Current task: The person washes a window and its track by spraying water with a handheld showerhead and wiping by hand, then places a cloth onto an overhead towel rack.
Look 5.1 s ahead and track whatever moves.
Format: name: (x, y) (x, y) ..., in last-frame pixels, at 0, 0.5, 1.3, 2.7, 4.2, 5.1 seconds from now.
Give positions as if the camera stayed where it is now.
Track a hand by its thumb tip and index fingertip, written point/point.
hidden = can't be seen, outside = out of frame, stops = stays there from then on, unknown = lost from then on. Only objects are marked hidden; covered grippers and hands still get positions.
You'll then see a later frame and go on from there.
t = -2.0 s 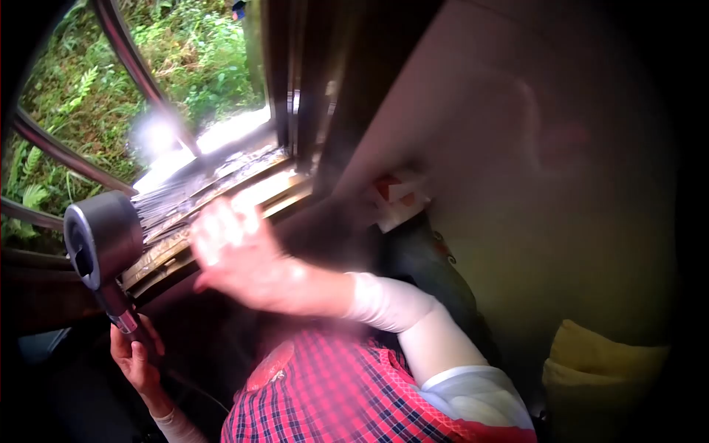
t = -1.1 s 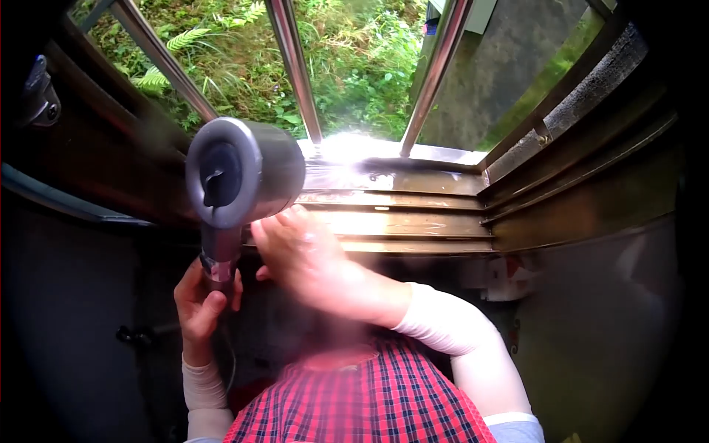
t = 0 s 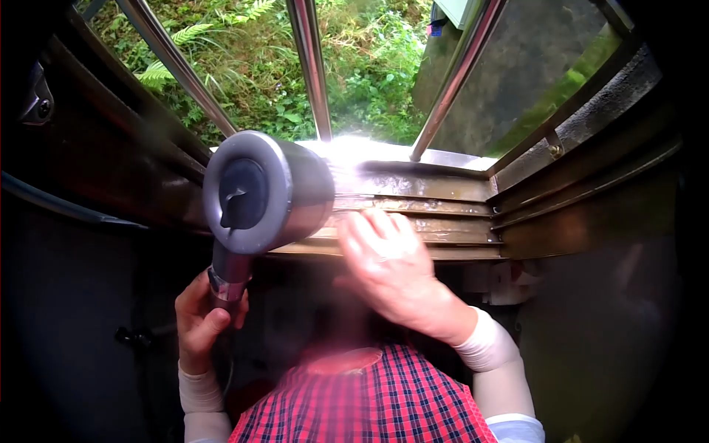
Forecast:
gray handheld showerhead: (253, 216) (231, 231) (323, 201) (389, 183) (425, 86) (276, 131)
left hand: (226, 315)/(236, 270) (212, 326)/(222, 282) (267, 289)/(277, 271) (308, 286)/(322, 246) (300, 317)/(366, 207) (248, 272)/(240, 207)
right hand: (354, 275)/(352, 227) (255, 266)/(255, 254) (427, 261)/(441, 259) (478, 265)/(481, 260) (544, 286)/(550, 250) (502, 268)/(508, 259)

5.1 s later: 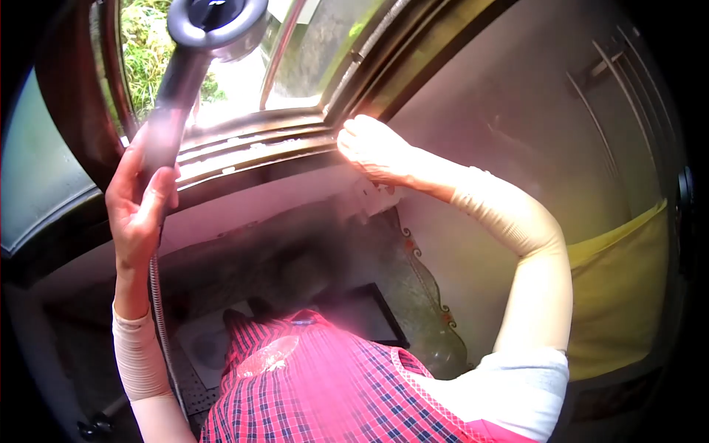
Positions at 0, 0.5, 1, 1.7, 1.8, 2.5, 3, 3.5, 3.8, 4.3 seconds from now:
gray handheld showerhead: (194, 53) (232, 60) (169, 92) (145, 111) (168, 116) (285, 154) (162, 249) (200, 301) (215, 270) outside
left hand: (167, 167)/(157, 122) (160, 182)/(149, 142) (160, 213)/(140, 173) (152, 233)/(124, 193) (168, 235)/(139, 189) (256, 248)/(218, 209) (203, 316)/(163, 290) outside outside outside
right hand: (353, 155)/(353, 147) (241, 176)/(243, 167) (274, 148)/(284, 123) (235, 164)/(236, 136) (219, 191)/(209, 157) (237, 236)/(228, 207) (200, 234)/(187, 237) (217, 217)/(210, 231) (226, 194)/(215, 203) (193, 348)/(192, 347)

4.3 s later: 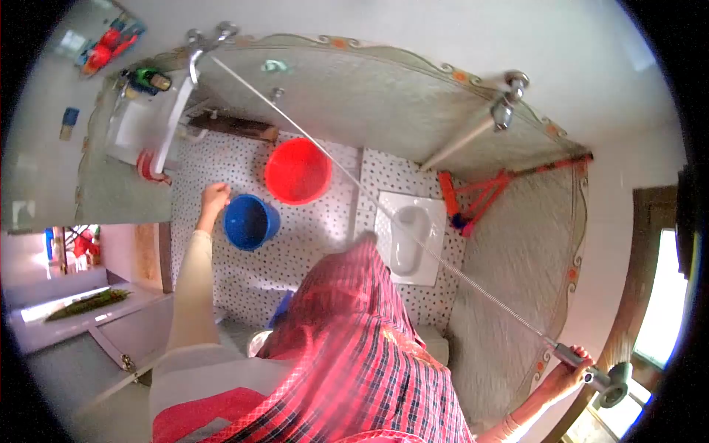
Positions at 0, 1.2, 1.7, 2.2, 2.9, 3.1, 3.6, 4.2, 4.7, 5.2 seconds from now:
gray handheld showerhead: (602, 380) (265, 184) (286, 183) (289, 186) stops
red and white patterned cloth: (148, 168) (148, 168) (148, 168) (148, 168) (148, 168) (148, 168) (148, 168) (148, 168) (155, 154) (131, 180)
left hand: (226, 188)/(229, 189) (212, 299)/(215, 297) (232, 304)/(235, 304) (224, 294)/(227, 293) (199, 257)/(201, 253) (196, 245)/(197, 240) (204, 270)/(206, 267) (160, 185)/(159, 183) (154, 156)/(145, 153) (113, 175)/(111, 168)
right hand: (589, 366)/(583, 356) (292, 190)/(295, 186) (308, 189)/(309, 189) (322, 192)/(325, 188) (314, 240)/(324, 236) (317, 266)/(325, 262) (345, 278)/(351, 279) (339, 282)/(342, 280) (307, 320)/(313, 319) (255, 271)/(264, 268)

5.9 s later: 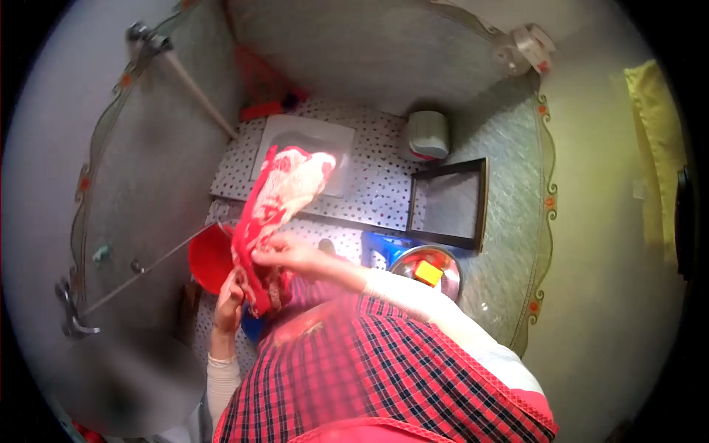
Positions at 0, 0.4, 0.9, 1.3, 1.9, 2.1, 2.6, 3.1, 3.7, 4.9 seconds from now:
red and white patterned cloth: (275, 216) (377, 144) outside outside outside outside outside hidden hidden hidden
left hand: (231, 295)/(248, 276) (306, 179)/(308, 172) (289, 50)/(291, 41) outside outside outside outside outside outside unknown
right hand: (251, 259)/(248, 264) (334, 176)/(334, 186) (387, 76)/(384, 69) outside outside outside (498, 14)/(490, 14) unknown

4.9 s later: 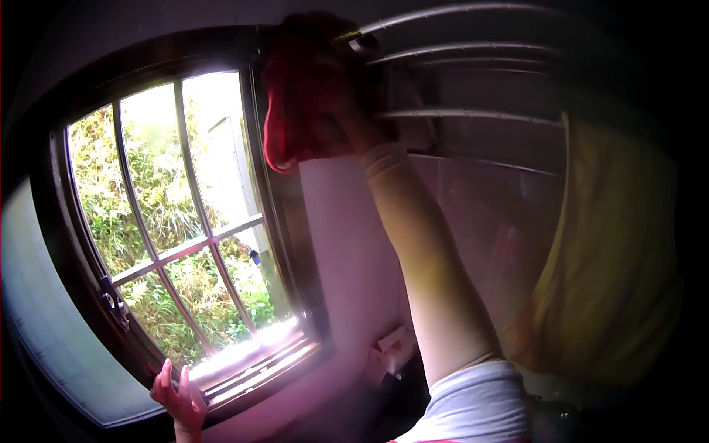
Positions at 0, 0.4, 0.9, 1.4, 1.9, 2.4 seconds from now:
red and white patterned cloth: (312, 94) (366, 124) (359, 239) outside (356, 29) (321, 10)
right hand: (292, 66)/(295, 23) (334, 118)/(342, 82) (339, 243)/(341, 208) unknown

